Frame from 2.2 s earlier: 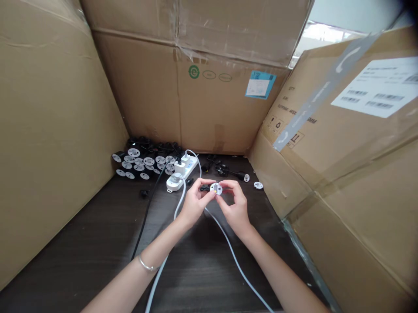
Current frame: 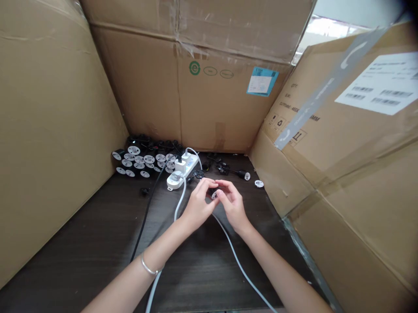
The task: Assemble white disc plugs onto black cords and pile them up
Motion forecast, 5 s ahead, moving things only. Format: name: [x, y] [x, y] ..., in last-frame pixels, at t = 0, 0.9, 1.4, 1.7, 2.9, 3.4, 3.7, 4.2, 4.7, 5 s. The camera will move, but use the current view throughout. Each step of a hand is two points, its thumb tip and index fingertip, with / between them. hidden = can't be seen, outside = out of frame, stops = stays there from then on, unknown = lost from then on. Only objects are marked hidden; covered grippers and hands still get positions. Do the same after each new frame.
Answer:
left hand: [219, 195]/[218, 189] [215, 188]/[218, 184] [220, 192]/[220, 185] [217, 189]/[217, 184] [216, 187]/[213, 188] [219, 190]/[216, 188] [218, 190]/[215, 187] [222, 197]/[215, 190] [221, 192]/[219, 192] [217, 189]/[215, 189]

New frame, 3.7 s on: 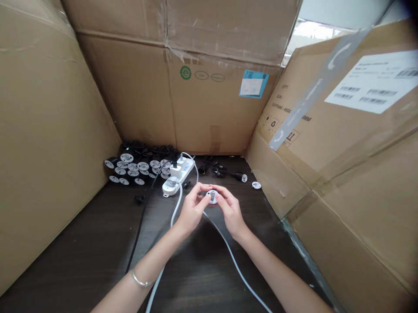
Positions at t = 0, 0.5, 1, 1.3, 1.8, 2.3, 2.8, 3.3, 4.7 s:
black cord with socket: [204, 194] [205, 195] [206, 197] [204, 195] [204, 195] [208, 195] [205, 194] [204, 194] [209, 185]
left hand: [214, 195]/[211, 193] [218, 202]/[211, 195] [217, 198]/[215, 198] [213, 195]/[211, 195] [218, 202]/[210, 194] [218, 202]/[213, 199] [217, 199]/[211, 192] [213, 195]/[212, 192] [213, 197]/[214, 200]

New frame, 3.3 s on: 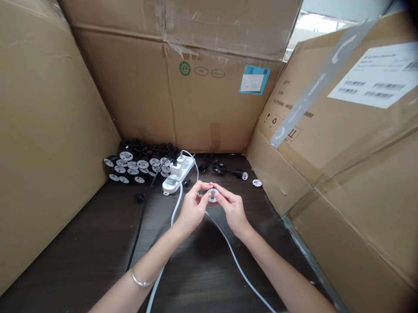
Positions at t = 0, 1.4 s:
black cord with socket: [204, 192] [209, 183]

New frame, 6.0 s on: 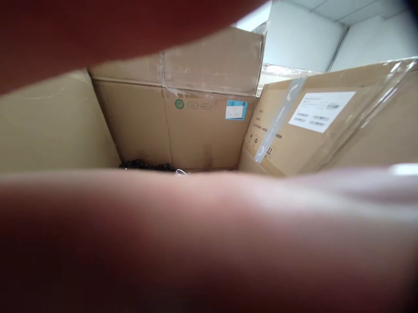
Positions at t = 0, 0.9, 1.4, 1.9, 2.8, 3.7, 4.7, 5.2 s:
white disc plug: hidden [237, 191] [223, 200] [209, 210] [196, 203] [191, 195] [198, 204] [196, 204]
black cord with socket: hidden [226, 189] [223, 183] [216, 192] [212, 201] [209, 201] stops

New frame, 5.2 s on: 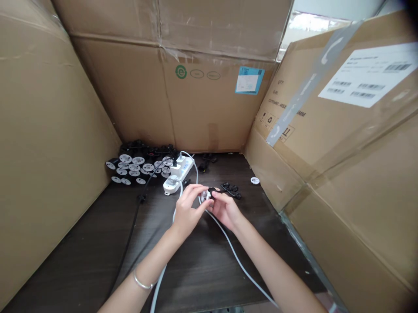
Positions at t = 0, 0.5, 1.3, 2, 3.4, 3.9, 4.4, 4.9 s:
white disc plug: [206, 197] [205, 197] [208, 197] [206, 199] [212, 203] [200, 195] [199, 193] [203, 195]
black cord with socket: [219, 190] [218, 191] [218, 191] [211, 188] [207, 191] [198, 187] [197, 184] [201, 187]
left hand: [210, 199]/[208, 190] [211, 200]/[208, 191] [210, 200]/[208, 187] [212, 202]/[209, 187] [210, 204]/[213, 193] [206, 193]/[202, 188] [195, 188]/[200, 186] [202, 192]/[206, 187]
right hand: [212, 194]/[211, 192] [212, 193]/[211, 193] [214, 190]/[210, 192] [211, 192]/[205, 194] [202, 205]/[200, 201] [198, 210]/[196, 212] [207, 195]/[202, 204] [206, 196]/[204, 206]

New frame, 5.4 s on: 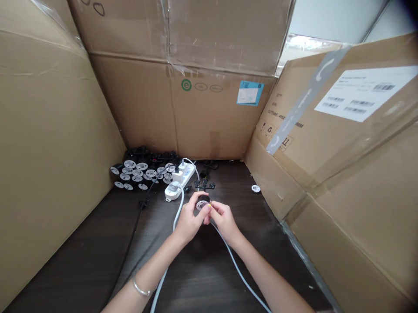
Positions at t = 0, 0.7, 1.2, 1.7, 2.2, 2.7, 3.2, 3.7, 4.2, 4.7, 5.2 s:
black cord with socket: [204, 195] [204, 194] [202, 193] [203, 191] [204, 192] [205, 194] [210, 187] [207, 188] [206, 188] [208, 192] [207, 193]
left hand: [209, 204]/[208, 196] [203, 200]/[207, 193] [203, 201]/[204, 193] [206, 203]/[205, 189] [205, 206]/[207, 191] [209, 209]/[209, 192] [202, 213]/[213, 196] [200, 213]/[212, 198] [200, 212]/[211, 198] [207, 205]/[208, 187] [206, 204]/[208, 192]
right hand: [206, 206]/[205, 216] [206, 206]/[204, 214] [208, 205]/[205, 214] [208, 203]/[207, 213] [210, 203]/[207, 212] [207, 204]/[207, 209] [204, 209]/[207, 199] [205, 211]/[206, 206] [205, 211]/[204, 203] [213, 200]/[211, 210] [213, 201]/[210, 210]

